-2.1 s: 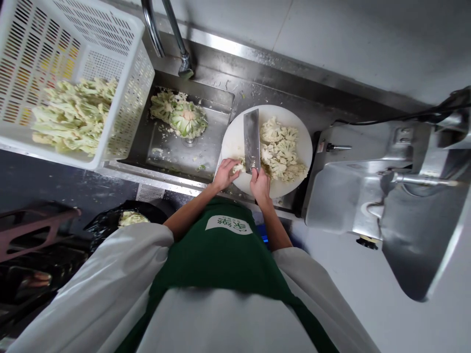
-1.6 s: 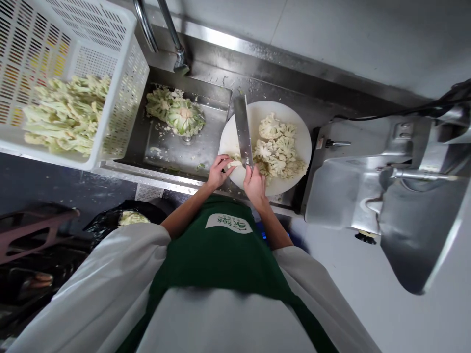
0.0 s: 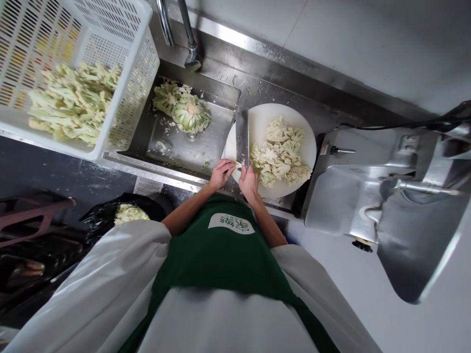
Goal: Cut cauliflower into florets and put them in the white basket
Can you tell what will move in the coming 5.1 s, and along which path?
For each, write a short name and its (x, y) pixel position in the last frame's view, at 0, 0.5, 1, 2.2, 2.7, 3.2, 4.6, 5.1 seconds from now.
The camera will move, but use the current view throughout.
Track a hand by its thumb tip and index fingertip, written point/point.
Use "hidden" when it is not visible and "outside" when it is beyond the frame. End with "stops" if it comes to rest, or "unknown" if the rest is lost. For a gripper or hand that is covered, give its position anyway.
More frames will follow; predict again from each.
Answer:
steel cleaver: (242, 138) (249, 134) (239, 134) (318, 163) (263, 162) (242, 169) (264, 161) (264, 161)
cauliflower piece: (238, 165) (238, 162) (235, 162) (251, 157) hidden hidden hidden hidden
left hand: (235, 169)/(237, 167) (234, 163)/(235, 164) (234, 163)/(236, 164) (259, 158)/(254, 160) (75, 85)/(86, 90) (130, 71)/(122, 64) (243, 149)/(248, 161) unknown
right hand: (245, 167)/(244, 168) (251, 168)/(251, 170) (243, 165)/(244, 167) (295, 185)/(289, 183) (266, 190)/(265, 194) (252, 193)/(252, 196) (266, 186)/(265, 187) (266, 186)/(266, 186)

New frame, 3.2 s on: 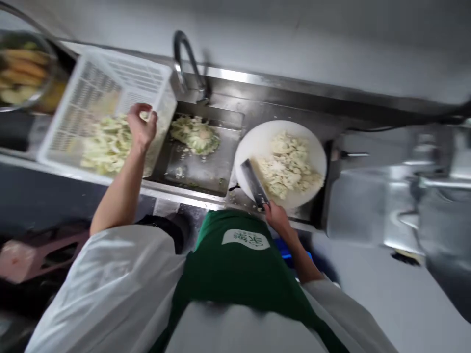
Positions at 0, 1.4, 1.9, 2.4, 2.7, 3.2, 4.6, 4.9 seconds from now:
steel cleaver: (254, 183) (275, 174) stops
large cauliflower piece: hidden (254, 174) (255, 170) (256, 166) (257, 164) (259, 165) (257, 164) (256, 162)
left hand: (160, 115)/(154, 112) (253, 165)/(259, 175) unknown
right hand: (267, 206)/(267, 209) (279, 198)/(279, 199) stops

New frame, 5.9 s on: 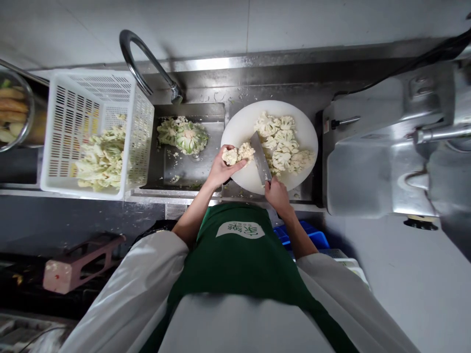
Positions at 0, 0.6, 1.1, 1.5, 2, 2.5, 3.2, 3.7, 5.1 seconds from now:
steel cleaver: (261, 159) (259, 159) (251, 143) (250, 143) (257, 148) (257, 147) (253, 134) (255, 125) (245, 138)
large cauliflower piece: (237, 154) (240, 162) (242, 160) (237, 157) (229, 166) (235, 161) (241, 159) (238, 164) (234, 166)
left hand: (244, 162)/(235, 151) (243, 170)/(241, 165) (245, 167)/(242, 163) (234, 156)/(231, 154) (227, 167)/(236, 158) (232, 163)/(231, 152) (245, 165)/(237, 154) (235, 161)/(234, 158) (235, 168)/(231, 159)
right hand: (267, 183)/(270, 182) (266, 184)/(267, 184) (255, 173)/(255, 172) (256, 167)/(256, 167) (262, 171)/(262, 172) (262, 171)/(263, 172) (256, 165)/(257, 165) (255, 162)/(256, 161) (249, 169)/(249, 171)

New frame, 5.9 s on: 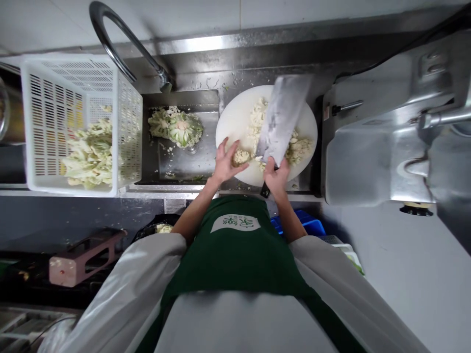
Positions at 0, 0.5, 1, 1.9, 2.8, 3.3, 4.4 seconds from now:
steel cleaver: (282, 120) (269, 146) (289, 145) (324, 166) (247, 166) (242, 165) (252, 174)
large cauliflower piece: (241, 157) (200, 177) (208, 161) hidden hidden hidden hidden
small cauliflower floret: hidden hidden hidden (270, 127) (228, 158) (225, 159) (115, 224)
left hand: (247, 164)/(239, 146) (194, 166)/(201, 171) (216, 166)/(212, 155) (271, 133)/(270, 130) (230, 159)/(227, 156) (230, 158)/(228, 155) (119, 215)/(115, 217)
right hand: (270, 156)/(268, 155) (272, 181)/(272, 182) (289, 182)/(289, 184) (311, 196)/(307, 198) (266, 191)/(267, 191) (257, 187)/(258, 186) (270, 194)/(274, 197)

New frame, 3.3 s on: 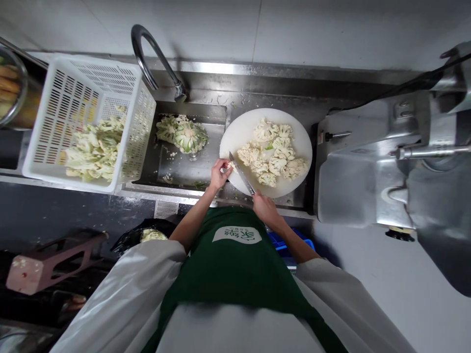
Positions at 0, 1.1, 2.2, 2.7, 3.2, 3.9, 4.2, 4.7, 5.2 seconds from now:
steel cleaver: (242, 175) (251, 185) (300, 197) (269, 180) (245, 165) (317, 195) (317, 190) (317, 188) (264, 179)
small cauliflower floret: (227, 168) (108, 219) hidden hidden hidden hidden hidden hidden hidden
cauliflower trimmings clump: hidden hidden (257, 160) (187, 200) hidden hidden hidden hidden hidden
small cauliflower floret: hidden hidden hidden hidden hidden (260, 167) (257, 161) (252, 151) (243, 162)
left hand: (232, 167)/(230, 164) (114, 210)/(109, 212) (260, 166)/(261, 153) (177, 199)/(190, 193) unknown
right hand: (255, 198)/(255, 197) (267, 205)/(270, 208) (295, 227)/(293, 231) (274, 208)/(277, 209) (259, 195)/(267, 197) (303, 224)/(301, 226) (304, 219)/(302, 222) (307, 216)/(304, 220) (274, 212)/(273, 214)

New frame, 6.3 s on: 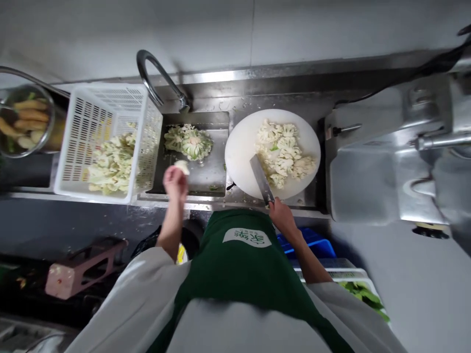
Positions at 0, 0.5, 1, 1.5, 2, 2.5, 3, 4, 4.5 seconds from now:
steel cleaver: (261, 178) (316, 169) (325, 185) (264, 176) (257, 183) (253, 173) (246, 167) (285, 169) (273, 157)
stemmed cauliflower floret: hidden hidden (263, 170) (245, 173) (242, 176) (242, 170) (241, 174) hidden hidden
left hand: (177, 164)/(177, 166) (226, 170)/(227, 165) (261, 174)/(258, 173) (243, 178)/(242, 172) (245, 178)/(243, 175) (239, 171)/(238, 169) (240, 174)/(239, 174) (262, 165)/(261, 159) (236, 149)/(234, 148)
right hand: (270, 203)/(272, 204) (303, 202)/(301, 204) (312, 213)/(309, 215) (279, 204)/(280, 206) (272, 209)/(273, 211) (267, 194)/(268, 195) (260, 193)/(262, 195) (289, 198)/(289, 200) (279, 186)/(280, 187)

